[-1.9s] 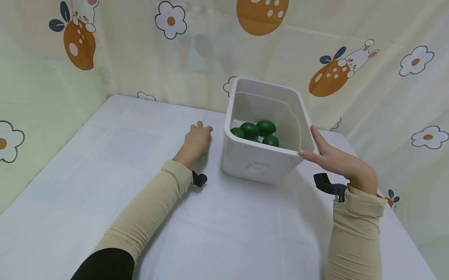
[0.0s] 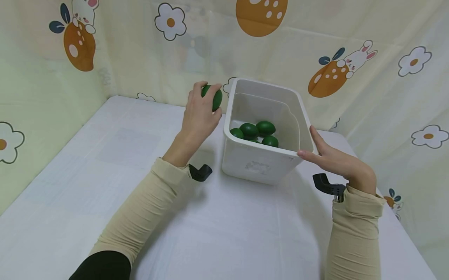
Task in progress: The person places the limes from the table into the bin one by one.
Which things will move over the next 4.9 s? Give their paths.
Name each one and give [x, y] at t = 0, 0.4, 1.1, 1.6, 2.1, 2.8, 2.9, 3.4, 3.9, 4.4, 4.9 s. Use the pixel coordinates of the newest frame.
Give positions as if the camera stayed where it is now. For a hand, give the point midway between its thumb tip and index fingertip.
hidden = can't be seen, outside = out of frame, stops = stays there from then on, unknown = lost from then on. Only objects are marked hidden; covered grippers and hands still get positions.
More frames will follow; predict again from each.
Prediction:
green lime: [212, 97] [222, 94] [249, 108] [251, 110] [254, 114] [253, 114] [254, 114] [254, 115] [255, 116] [256, 117] [257, 120]
left hand: [228, 99] [238, 97] [264, 113] [267, 115] [266, 119] stops

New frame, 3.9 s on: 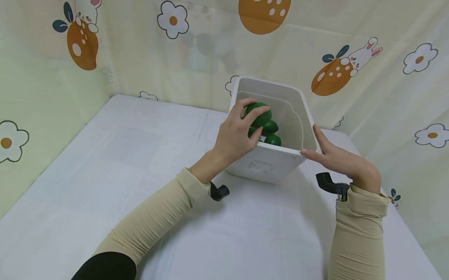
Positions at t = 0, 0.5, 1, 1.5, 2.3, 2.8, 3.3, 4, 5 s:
green lime: [258, 115] [259, 116] [260, 119] [260, 121] [261, 122] [261, 122] [261, 124] stops

